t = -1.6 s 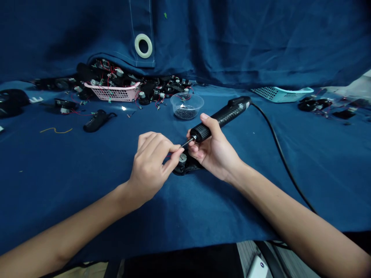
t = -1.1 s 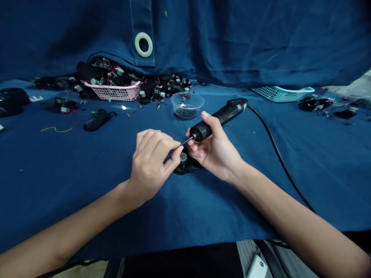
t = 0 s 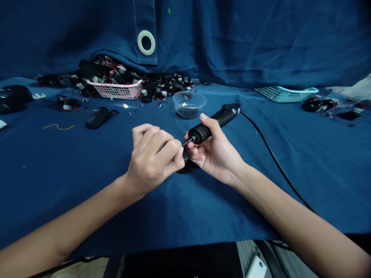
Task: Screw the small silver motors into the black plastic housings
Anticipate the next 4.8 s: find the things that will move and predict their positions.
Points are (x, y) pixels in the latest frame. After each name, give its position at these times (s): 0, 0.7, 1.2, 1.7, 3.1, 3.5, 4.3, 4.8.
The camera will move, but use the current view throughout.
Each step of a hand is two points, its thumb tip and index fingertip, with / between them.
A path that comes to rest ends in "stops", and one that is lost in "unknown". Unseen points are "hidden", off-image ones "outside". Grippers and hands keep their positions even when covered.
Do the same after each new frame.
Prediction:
black electric screwdriver: (215, 122) (214, 123) (216, 123) (215, 122) (218, 122) (222, 119) (246, 91) (247, 80)
black plastic housing with silver motor: (192, 164) (192, 164) (192, 164) (192, 164) (192, 164) (192, 164) (199, 160) (199, 160)
left hand: (178, 147)/(178, 154) (177, 148)/(185, 151) (179, 148)/(183, 149) (180, 146)/(184, 147) (182, 145)/(187, 147) (187, 151)/(188, 139) (184, 158)/(186, 155) (183, 159)/(186, 156)
right hand: (202, 112)/(188, 135) (202, 112)/(188, 135) (202, 113)/(190, 135) (200, 114)/(187, 136) (201, 115)/(189, 135) (203, 113)/(196, 126) (200, 120)/(203, 132) (193, 128)/(198, 141)

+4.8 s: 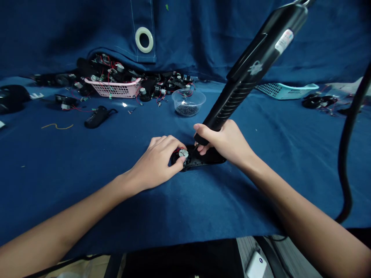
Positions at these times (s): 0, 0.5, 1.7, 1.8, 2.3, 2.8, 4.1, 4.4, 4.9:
black electric screwdriver: (246, 76) (226, 67) (204, 73) (205, 72) (211, 67) (213, 68) (233, 73) (227, 72) (215, 67)
left hand: (183, 157)/(186, 154) (182, 157)/(185, 152) (182, 157)/(186, 150) (182, 157)/(186, 150) (229, 83)/(222, 76) (240, 74)/(225, 79) (183, 154)/(187, 153) (180, 151)/(186, 147) (231, 100)/(213, 98)
right hand: (192, 126)/(197, 139) (183, 134)/(196, 148) (180, 138)/(195, 146) (179, 137)/(195, 146) (181, 139)/(191, 146) (182, 141)/(193, 149) (187, 139)/(194, 152) (185, 139)/(194, 152) (181, 142)/(184, 131)

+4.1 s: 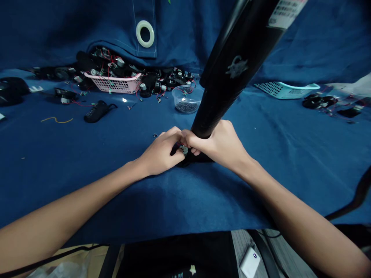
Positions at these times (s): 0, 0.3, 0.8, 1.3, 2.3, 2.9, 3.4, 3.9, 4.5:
black electric screwdriver: (233, 68) (227, 68) (215, 61) (224, 52) (213, 58) (215, 61) stops
left hand: (182, 149)/(186, 148) (179, 146)/(185, 143) (228, 93)/(212, 92) (220, 104)/(210, 100) (192, 168)/(189, 142) (192, 168)/(186, 147) stops
right hand: (185, 134)/(192, 147) (184, 134)/(193, 147) (180, 137)/(183, 126) (217, 8)/(203, 31) (156, 81)/(182, 79) (163, 79)/(185, 89) (162, 80)/(184, 89) (166, 80)/(182, 90) (164, 83)/(180, 89)

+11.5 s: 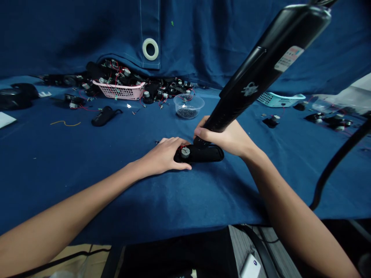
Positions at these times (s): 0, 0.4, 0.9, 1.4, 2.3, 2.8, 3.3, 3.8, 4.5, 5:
black electric screwdriver: (255, 77) (246, 82) (240, 89) (247, 84) (263, 103) (251, 108) (251, 109) (241, 114) (230, 118) (221, 121)
left hand: (192, 168)/(189, 147) (193, 168)/(190, 148) (193, 168)/(189, 149) (193, 168)/(190, 149) (195, 154)/(195, 153) (193, 148)/(193, 149) (186, 142)/(185, 143) (187, 130)/(185, 123) (197, 133)/(194, 138) (196, 137)/(197, 141)
right hand: (194, 132)/(197, 137) (190, 133)/(195, 137) (193, 132)/(194, 135) (192, 133)/(194, 140) (233, 101)/(223, 113) (221, 108)/(213, 118) (226, 105)/(218, 115) (229, 103)/(214, 116) (221, 104)/(205, 122) (214, 108)/(203, 122)

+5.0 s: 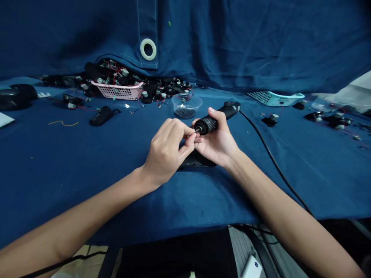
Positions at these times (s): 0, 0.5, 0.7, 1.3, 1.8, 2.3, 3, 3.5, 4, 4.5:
black electric screwdriver: (217, 119) (217, 119) (217, 118) (237, 111) (239, 111) (238, 111) (236, 112) stops
left hand: (192, 134)/(192, 138) (191, 135)/(193, 138) (190, 136)/(193, 141) (162, 126)/(165, 126) (166, 134)/(171, 136) (162, 135)/(166, 134) (163, 137)/(161, 139) (159, 135)/(159, 137) stops
right hand: (210, 105)/(199, 120) (210, 106)/(198, 121) (209, 105)/(198, 121) (231, 92)/(212, 115) (230, 94)/(211, 116) (231, 94)/(211, 116) (228, 95)/(210, 117) (228, 95)/(209, 117) (229, 96)/(209, 115) (222, 101)/(215, 115)

